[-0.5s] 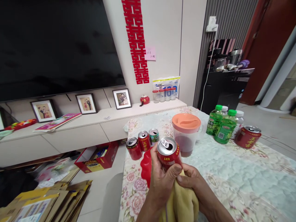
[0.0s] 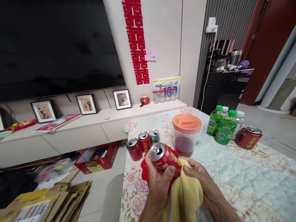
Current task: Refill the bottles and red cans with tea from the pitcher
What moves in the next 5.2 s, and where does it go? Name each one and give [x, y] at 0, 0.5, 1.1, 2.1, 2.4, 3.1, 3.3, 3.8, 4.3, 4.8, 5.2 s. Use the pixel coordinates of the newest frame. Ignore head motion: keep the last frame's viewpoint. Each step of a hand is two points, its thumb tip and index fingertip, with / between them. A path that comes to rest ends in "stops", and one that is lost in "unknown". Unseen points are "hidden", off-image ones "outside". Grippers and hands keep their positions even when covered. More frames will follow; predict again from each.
red drink can with yellow lettering: [166, 160] [164, 160] [166, 159] [163, 164] [161, 163] [164, 165] [165, 165] [166, 165] [167, 164] [172, 166] [165, 164]
yellow cloth: [185, 192] [181, 198] [183, 196] [184, 198] [182, 196] [183, 204] [186, 204] [187, 203] [192, 195] [190, 195] [184, 200]
left hand: [171, 164]/[151, 148] [174, 167]/[151, 149] [167, 166]/[155, 150] [174, 170]/[161, 158] [169, 168]/[159, 155] [177, 174]/[163, 157] [174, 171]/[161, 159] unknown
right hand: [182, 168]/[176, 159] [177, 174]/[168, 166] [179, 172]/[172, 167] [179, 174]/[174, 165] [178, 172]/[173, 167] [175, 185]/[171, 175] [179, 189]/[169, 177] [179, 185]/[172, 174] [186, 169]/[183, 167] [188, 173]/[181, 159] [178, 168]/[173, 172]

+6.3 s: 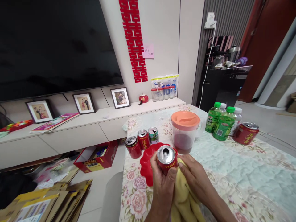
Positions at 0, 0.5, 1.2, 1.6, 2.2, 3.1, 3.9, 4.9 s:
yellow cloth: [184, 196] [182, 190] [181, 191] [182, 194] [180, 193] [181, 197] stops
left hand: [172, 164]/[161, 151] [169, 166]/[161, 153] [173, 166]/[160, 152] [170, 167]/[163, 150] [169, 164]/[161, 150] [167, 163]/[162, 149] [168, 164]/[155, 148] [169, 163]/[151, 149]
right hand: [178, 161]/[171, 158] [187, 166]/[178, 151] [182, 164]/[175, 154] [183, 161]/[174, 152] [181, 163]/[175, 154] [182, 160]/[175, 154] [178, 159]/[171, 157] [178, 161]/[173, 156]

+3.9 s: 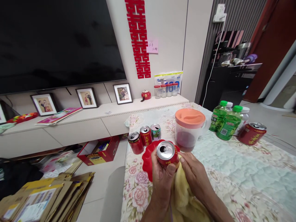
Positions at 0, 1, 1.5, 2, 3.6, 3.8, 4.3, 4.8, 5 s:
red drink can with yellow lettering: [167, 155] [166, 156] [165, 157] [167, 155] [162, 157] [163, 156] [179, 162] [197, 161] [220, 154]
yellow cloth: [184, 194] [185, 194] [186, 196] [184, 196] [185, 199] [185, 211] [200, 198] stops
left hand: [172, 161]/[158, 145] [172, 160]/[154, 146] [172, 163]/[159, 146] [174, 160]/[162, 148] [167, 161]/[152, 147] [166, 159]/[153, 147] [182, 168]/[169, 149] [181, 166]/[174, 150] [195, 176]/[186, 161]
right hand: [181, 157]/[174, 154] [181, 159]/[176, 153] [180, 162]/[179, 159] [181, 162]/[179, 158] [181, 168]/[177, 165] [178, 183]/[178, 188] [182, 174]/[178, 147] [195, 174]/[197, 142] [216, 162]/[222, 138]

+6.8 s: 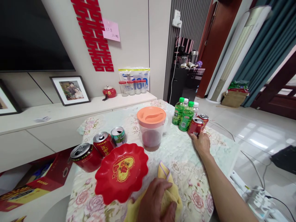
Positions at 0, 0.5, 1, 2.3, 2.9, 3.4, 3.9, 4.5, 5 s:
red can with black top band: [86, 157] [86, 157] [86, 157] [118, 156] [124, 155] [124, 155] [123, 155] [122, 157] [123, 158]
clear pitcher with orange lid: [152, 128] [152, 128] [152, 128] [152, 128] [152, 128] [152, 128] [151, 128] [133, 127] [124, 136]
left hand: [169, 201]/[172, 186] [172, 203]/[171, 187] [90, 174]/[61, 169] [128, 154]/[111, 148] [128, 158]/[115, 147] [129, 158]/[116, 147] [128, 158]/[115, 148] [127, 159]/[112, 150] [128, 161]/[115, 150]

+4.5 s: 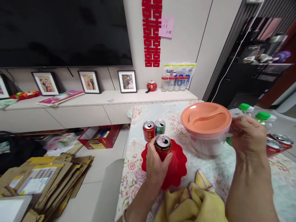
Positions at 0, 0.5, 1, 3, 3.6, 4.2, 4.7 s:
red can with black top band: [163, 148] [164, 149] [164, 149] [168, 150] stops
clear pitcher with orange lid: [207, 129] [201, 136] [199, 141] [191, 149] [187, 152] [182, 161] hidden
left hand: [168, 152]/[156, 138] [169, 154]/[158, 139] [170, 155]/[158, 139] [174, 158]/[162, 141] stops
right hand: [234, 117]/[239, 127] [227, 120]/[228, 118] [220, 122]/[226, 117] [219, 127]/[227, 118] [219, 127]/[221, 127] [220, 129]/[227, 136] unknown

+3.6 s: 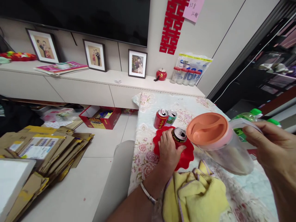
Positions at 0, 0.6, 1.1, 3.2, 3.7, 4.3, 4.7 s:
clear pitcher with orange lid: [219, 141] [226, 147] hidden [225, 143] stops
right hand: [243, 125]/[243, 126] [250, 126]/[250, 134] unknown

